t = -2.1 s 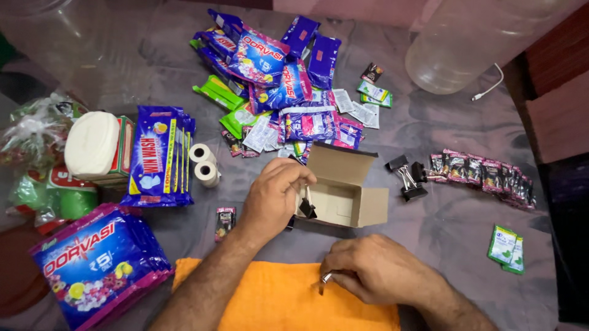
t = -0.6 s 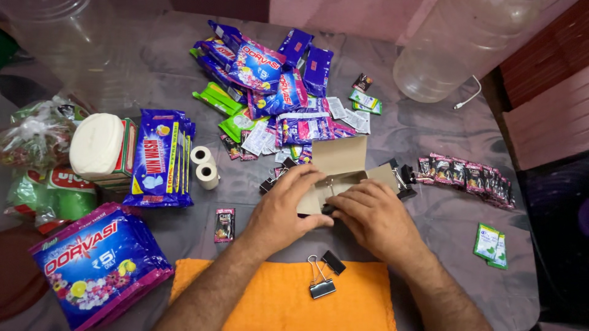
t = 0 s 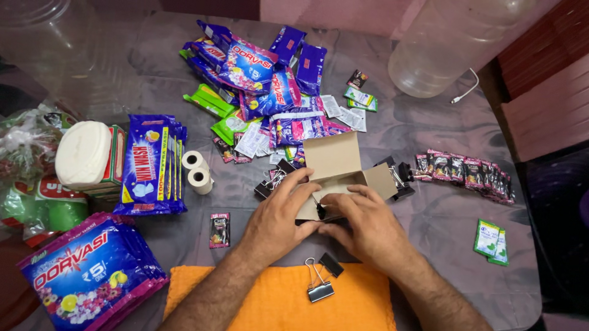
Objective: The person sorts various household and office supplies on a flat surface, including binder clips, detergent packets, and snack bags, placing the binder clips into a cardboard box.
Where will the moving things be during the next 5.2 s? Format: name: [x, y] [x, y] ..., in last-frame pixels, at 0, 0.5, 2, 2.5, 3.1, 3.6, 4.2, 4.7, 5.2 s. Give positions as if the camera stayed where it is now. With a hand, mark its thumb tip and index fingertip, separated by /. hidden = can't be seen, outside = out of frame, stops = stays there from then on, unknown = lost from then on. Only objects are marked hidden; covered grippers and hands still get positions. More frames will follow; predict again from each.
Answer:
black binder clip: [330, 266] [330, 266] [351, 205] [344, 193] [330, 196] [322, 192] stops
black binder clip: [319, 291] [319, 291] [319, 291] [319, 291] [319, 291] [319, 291] [319, 291] [311, 295] [369, 193]
left hand: [318, 228]/[317, 188] [320, 229]/[321, 203] [319, 228]/[321, 185] [322, 233]/[326, 185] [322, 231]/[325, 184] [324, 233]/[327, 195] stops
right hand: [321, 232]/[326, 203] [325, 238]/[337, 204] [363, 213]/[355, 203] [358, 202]/[345, 188] [339, 200]/[336, 192] [336, 206]/[338, 192] [333, 299]/[329, 271] [325, 305]/[321, 285] [375, 206]/[380, 205]

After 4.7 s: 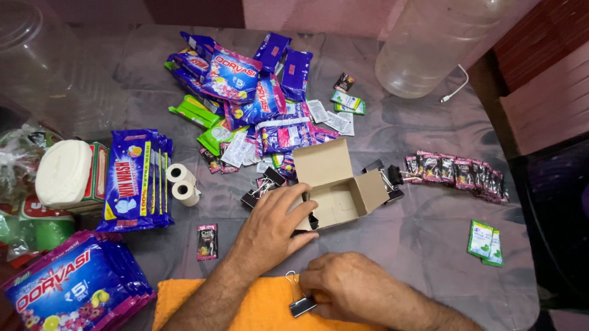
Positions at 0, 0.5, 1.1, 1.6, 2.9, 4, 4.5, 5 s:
black binder clip: [302, 304] [358, 199] [346, 196] [334, 212] [318, 222] stops
black binder clip: hidden hidden hidden hidden hidden [392, 176] [378, 181] [352, 190]
left hand: [314, 239]/[314, 203] [315, 240]/[315, 204] [316, 240]/[315, 203] [314, 240]/[315, 203] [317, 241]/[315, 201] [318, 238]/[314, 192] stops
right hand: [316, 314]/[312, 294] [365, 212]/[369, 210] [348, 208]/[350, 195] [333, 224]/[334, 201] [355, 219]/[356, 198] [389, 192]/[413, 166] [379, 200]/[377, 176] [353, 206]/[353, 187]

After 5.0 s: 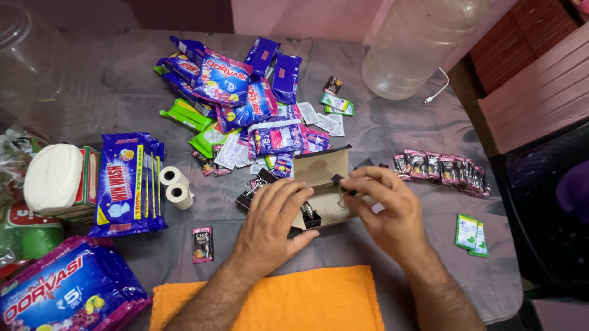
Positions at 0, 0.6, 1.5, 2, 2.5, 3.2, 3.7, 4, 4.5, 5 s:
black binder clip: [345, 186] [314, 200] [316, 194] [316, 193] [308, 194] [308, 194] [308, 194] [308, 194] [308, 194] hidden
black binder clip: [385, 173] [385, 173] [385, 173] [385, 173] [385, 173] [383, 173] [377, 167] [377, 166] [399, 150] [319, 217]
left hand: [314, 236]/[308, 189] [312, 234]/[308, 190] [313, 234]/[309, 189] [313, 234]/[308, 189] [250, 190]/[257, 170] [261, 188]/[263, 168] [266, 189]/[264, 171] [266, 191]/[265, 172] [280, 202]/[267, 175] [309, 222]/[304, 198]
right hand: [347, 202]/[346, 183] [321, 200]/[322, 185] [325, 201]/[324, 181] [329, 203]/[324, 181] [325, 204]/[323, 184] [381, 188]/[393, 176] [385, 172]/[389, 166] [386, 178]/[386, 154] [396, 170]/[403, 146] [335, 230]/[325, 201]

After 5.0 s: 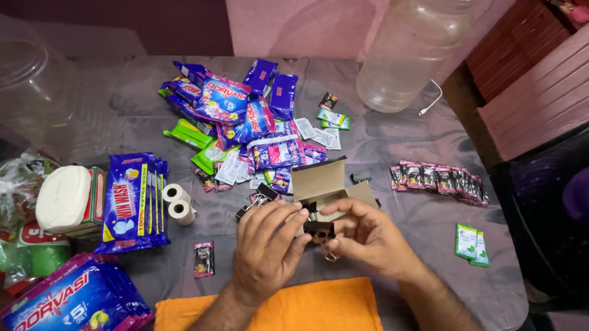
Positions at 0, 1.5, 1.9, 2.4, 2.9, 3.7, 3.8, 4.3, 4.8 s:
black binder clip: [319, 231] [336, 221] [319, 231] [317, 231] [319, 231] [319, 231] [319, 231] [319, 231] hidden
black binder clip: hidden hidden hidden hidden hidden [248, 219] [249, 218] [252, 205] [318, 204]
left hand: [308, 236]/[303, 212] [318, 249]/[302, 203] [313, 248]/[302, 199] [313, 249]/[300, 197] [307, 238]/[285, 191] [262, 217]/[247, 204] [260, 216]/[247, 203] [260, 204]/[252, 192] [322, 212]/[321, 198]
right hand: [335, 243]/[325, 215] [340, 230]/[338, 210] [329, 239]/[322, 222] [326, 245]/[327, 217] [326, 249]/[325, 210] [323, 250]/[322, 209] [323, 250]/[322, 210] [325, 253]/[324, 211] [329, 244]/[338, 221]

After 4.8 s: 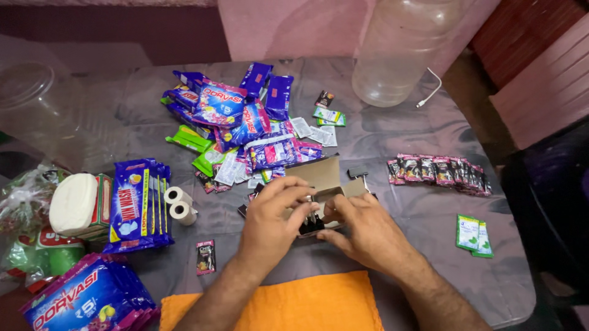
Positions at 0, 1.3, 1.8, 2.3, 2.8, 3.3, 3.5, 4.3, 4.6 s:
small cardboard box: [321, 200] [311, 195] [312, 195] [312, 194] [314, 193] [314, 197] [316, 200] [310, 202] [310, 202]
black binder clip: [308, 199] [321, 204] [313, 203] [312, 202] [311, 200] hidden hidden hidden hidden
black binder clip: [357, 174] [357, 174] [357, 174] [357, 174] [357, 174] [357, 174] [357, 174] [357, 165] [402, 148]
left hand: [312, 207]/[311, 193] [321, 236]/[317, 219] [320, 237]/[316, 220] [321, 236]/[317, 219] [324, 236]/[315, 213] [318, 243]/[311, 189] [320, 231]/[304, 185] [270, 207]/[274, 171] [273, 206]/[276, 174]
right hand: [322, 238]/[330, 215] [331, 209]/[326, 191] [330, 205]/[329, 193] [319, 209]/[320, 192] [324, 206]/[321, 192] [326, 206]/[322, 188] [364, 171]/[361, 163] [357, 174]/[353, 160] [397, 152]/[401, 137]

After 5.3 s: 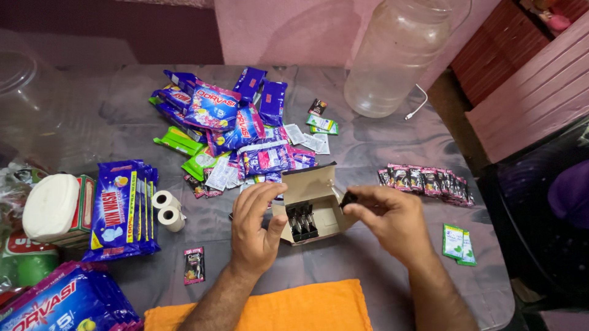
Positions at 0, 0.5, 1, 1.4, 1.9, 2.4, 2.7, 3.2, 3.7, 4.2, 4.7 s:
small cardboard box: [315, 211] [315, 211] [315, 211] [315, 211] [311, 210] [306, 203] [312, 207] [316, 203] [318, 205] [309, 202] [304, 202]
black binder clip: [349, 200] [332, 226] [318, 231] [317, 232] hidden hidden hidden hidden hidden hidden hidden
black binder clip: [366, 208] [366, 208] [366, 208] [366, 208] [366, 208] [366, 208] [365, 206] [364, 203] [341, 189] [319, 210] [311, 208]
left hand: [287, 217]/[282, 187] [291, 221]/[284, 192] [298, 224]/[288, 194] unknown
right hand: [350, 207]/[351, 187] [334, 235]/[335, 217] [319, 245]/[320, 220] [321, 247]/[323, 216] [317, 241]/[319, 224] [325, 237]/[331, 217] [356, 206]/[355, 199] [364, 214]/[364, 197] [348, 195]/[353, 187] [321, 210]/[330, 207] [321, 209]/[320, 200]

